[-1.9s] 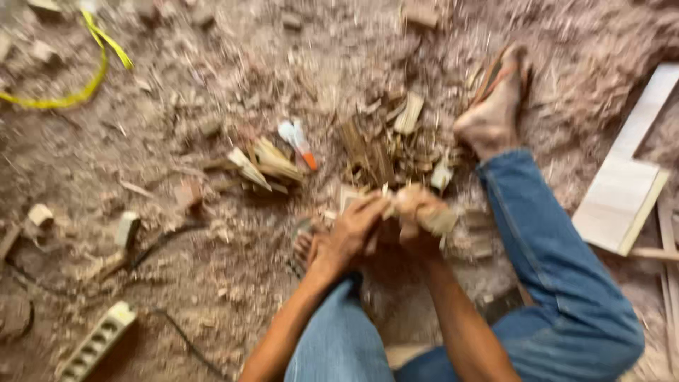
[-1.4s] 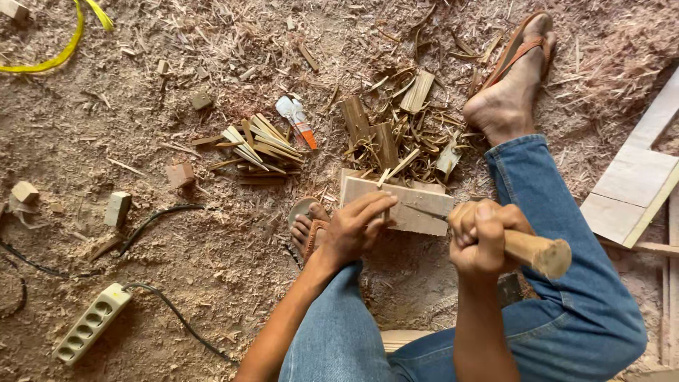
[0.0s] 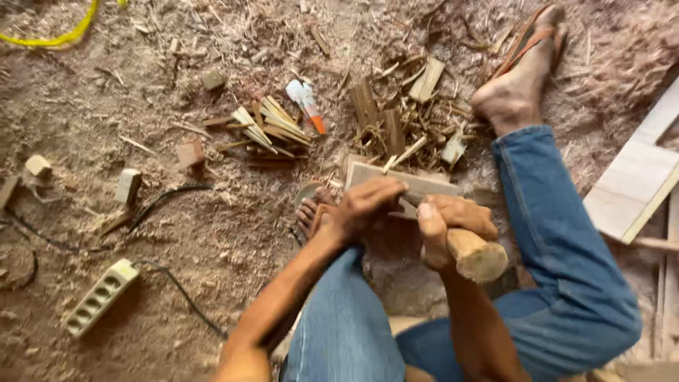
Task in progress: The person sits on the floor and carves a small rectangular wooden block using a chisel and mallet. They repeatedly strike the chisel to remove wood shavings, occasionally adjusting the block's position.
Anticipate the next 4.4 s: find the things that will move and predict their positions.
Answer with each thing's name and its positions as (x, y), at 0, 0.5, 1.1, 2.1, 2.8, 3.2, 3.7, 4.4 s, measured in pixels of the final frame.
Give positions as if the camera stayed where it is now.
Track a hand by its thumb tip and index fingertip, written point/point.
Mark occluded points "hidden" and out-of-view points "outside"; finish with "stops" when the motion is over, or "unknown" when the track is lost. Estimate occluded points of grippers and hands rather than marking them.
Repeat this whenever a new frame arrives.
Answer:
wooden-handled carving knife: (448, 230) (485, 277) (465, 237) (428, 225) (503, 223) (510, 243) (490, 231) (469, 249)
small bamboo piece: hidden hidden hidden hidden (371, 185) (399, 198) (395, 198) hidden
left hand: (406, 221)/(413, 203) (406, 215)/(419, 198) (410, 204)/(419, 187) (399, 206)/(412, 183) (382, 194)/(381, 166) (405, 208)/(409, 180) (405, 209)/(409, 177) (405, 209)/(413, 194)
right hand: (446, 281)/(450, 291) (454, 240)/(460, 250) (448, 218)/(449, 235) (407, 207)/(412, 219) (490, 199)/(496, 219) (500, 223)/(503, 241) (474, 209)/(481, 229) (452, 224)/(458, 244)

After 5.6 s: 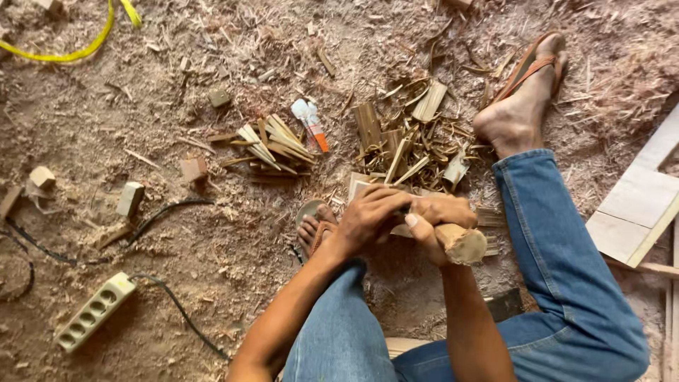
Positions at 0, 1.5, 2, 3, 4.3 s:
wooden-handled carving knife: (439, 230) (676, 334) (668, 340) (641, 309) (523, 253)
flat bamboo piece: hidden hidden hidden (418, 235) (401, 214)
left hand: (400, 217)/(407, 197) (477, 260)/(477, 248) (459, 292)/(487, 265) (408, 240)/(407, 229) (403, 224)/(409, 196)
right hand: (413, 218)/(424, 227) outside/(677, 340) outside/(674, 341) (663, 288)/(641, 309) (515, 226)/(514, 250)

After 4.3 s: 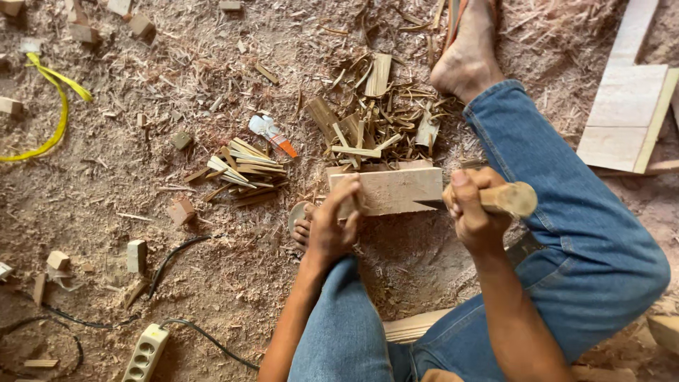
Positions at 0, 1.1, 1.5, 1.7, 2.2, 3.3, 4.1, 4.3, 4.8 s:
wooden-handled carving knife: (475, 201) (446, 210) (442, 271) (435, 248) (450, 253) (391, 205) (472, 202) (459, 206) (435, 226)
flat bamboo piece: (356, 199) (368, 201) hidden hidden hidden (364, 190) (379, 197) (379, 202) hidden
left hand: (364, 208)/(356, 181) (372, 212)/(363, 172) (368, 206)/(376, 183) (369, 205)/(375, 183) (373, 193)/(383, 175) (363, 202)/(361, 170) (377, 206)/(379, 181) (376, 204)/(382, 185) (383, 211)/(383, 187)
right hand: (459, 177)/(468, 200) (429, 195)/(441, 209) (404, 243)/(417, 256) (392, 205)/(405, 218) (388, 182)/(400, 195) (374, 181)/(385, 190) (460, 179)/(470, 198) (444, 186)/(454, 202) (410, 205)/(419, 226)

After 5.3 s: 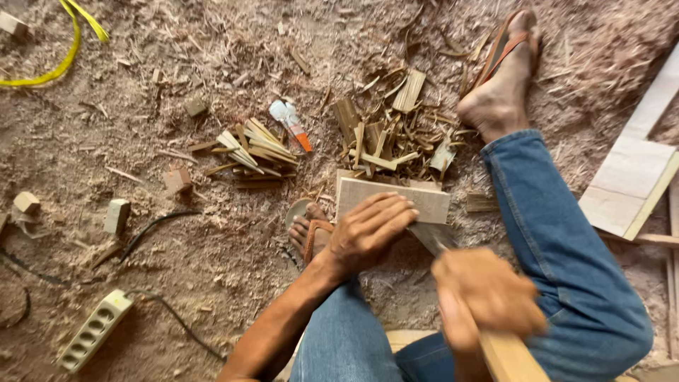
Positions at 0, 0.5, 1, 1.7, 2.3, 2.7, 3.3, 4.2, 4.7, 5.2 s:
wooden-handled carving knife: (483, 302) (424, 224) (441, 202) (480, 209) (491, 211) (503, 226) (479, 236) (453, 266) (456, 230) (401, 191)
flat bamboo piece: hidden hidden (393, 166) (378, 153) (377, 191) (393, 198) (398, 207) hidden hidden (365, 188)
left hand: (399, 216)/(409, 208) (397, 227)/(407, 202) (377, 190)/(374, 166) (377, 170)/(370, 154) (388, 205)/(377, 204) (398, 214)/(397, 188) (400, 217)/(404, 188) (404, 225)/(415, 216) (406, 221)/(421, 209) (353, 178)/(357, 156)
right hand: (425, 232)/(434, 244) (412, 229)/(414, 241) (424, 190)/(429, 206) (466, 186)/(475, 206) (483, 187)/(490, 208) (495, 204)/(499, 225) (459, 218)/(465, 235) (435, 252)/(444, 271) (428, 218)/(433, 238) (386, 194)/(389, 192)

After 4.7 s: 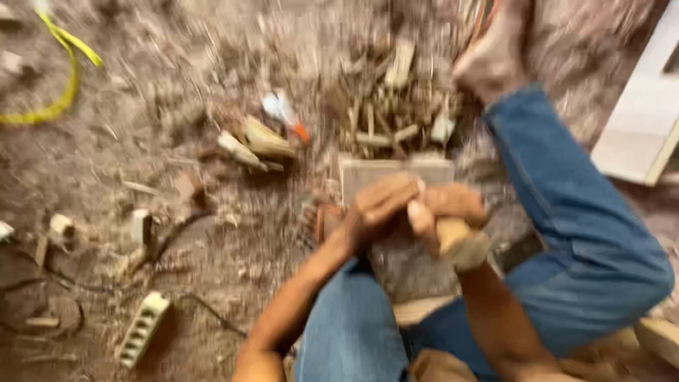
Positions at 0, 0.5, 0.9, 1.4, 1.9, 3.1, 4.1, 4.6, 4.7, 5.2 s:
wooden-handled carving knife: (445, 226) (391, 196) (430, 189) (426, 195) (467, 204) (468, 229) (442, 240) (455, 264) (426, 230) (456, 284)
flat bamboo piece: hidden (359, 198) (344, 199) (362, 203) (361, 209) (383, 215) hidden hidden hidden hidden
tan bamboo strip: hidden hidden (405, 173) (360, 156) stops
left hand: (402, 224)/(413, 210) (344, 191)/(345, 169) (322, 192)/(324, 177) (368, 212)/(352, 186) (358, 214)/(352, 201) (390, 222)/(387, 203) (391, 221)/(395, 207) (396, 210)/(397, 194) (393, 217)/(396, 200) (401, 237)/(410, 230)
right hand: (414, 219)/(424, 237) (377, 201)/(380, 199) (399, 177)/(393, 191) (401, 187)/(399, 189) (446, 182)/(452, 196) (452, 209)/(461, 224) (416, 225)/(425, 237) (409, 225)/(425, 247) (409, 236)/(423, 257) (411, 239)/(424, 258)

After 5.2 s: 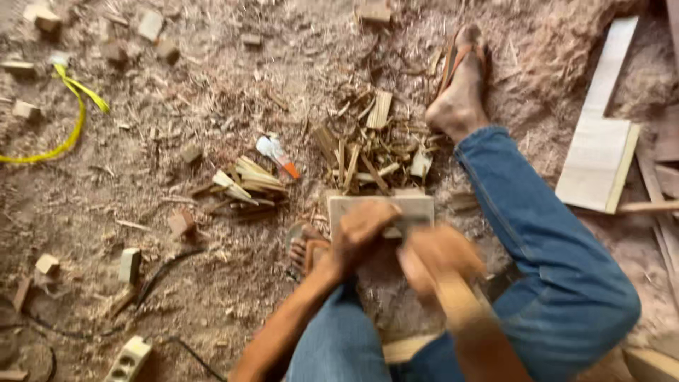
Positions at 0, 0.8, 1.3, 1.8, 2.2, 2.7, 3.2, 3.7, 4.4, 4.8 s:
wooden-handled carving knife: (443, 276) (434, 199) (447, 203) (446, 198) (446, 198) (447, 200) (450, 202) (440, 222) (419, 260) (434, 246)
flat bamboo piece: hidden (362, 189) (361, 192) (354, 183) (363, 196) (350, 206) (354, 202) (360, 209) (369, 211) (370, 215)
narrow bamboo stick: hidden hidden hidden (346, 212) (356, 197) (368, 177) stops
left hand: (390, 234)/(399, 226) (364, 195)/(352, 164) (356, 197)/(354, 170) (341, 181)/(338, 166) (353, 193)/(351, 177) (322, 189)/(332, 187) (338, 200)/(341, 197) (359, 222)/(349, 214) (365, 233)/(368, 226) (369, 236)/(369, 231)
right hand: (401, 234)/(413, 252) (420, 188)/(427, 202) (438, 185)/(446, 201) (433, 180)/(444, 196) (431, 179)/(442, 196) (431, 182)/(443, 199) (436, 186)/(446, 201) (427, 215)/(436, 223) (398, 256)/(405, 261) (429, 251)/(434, 257)

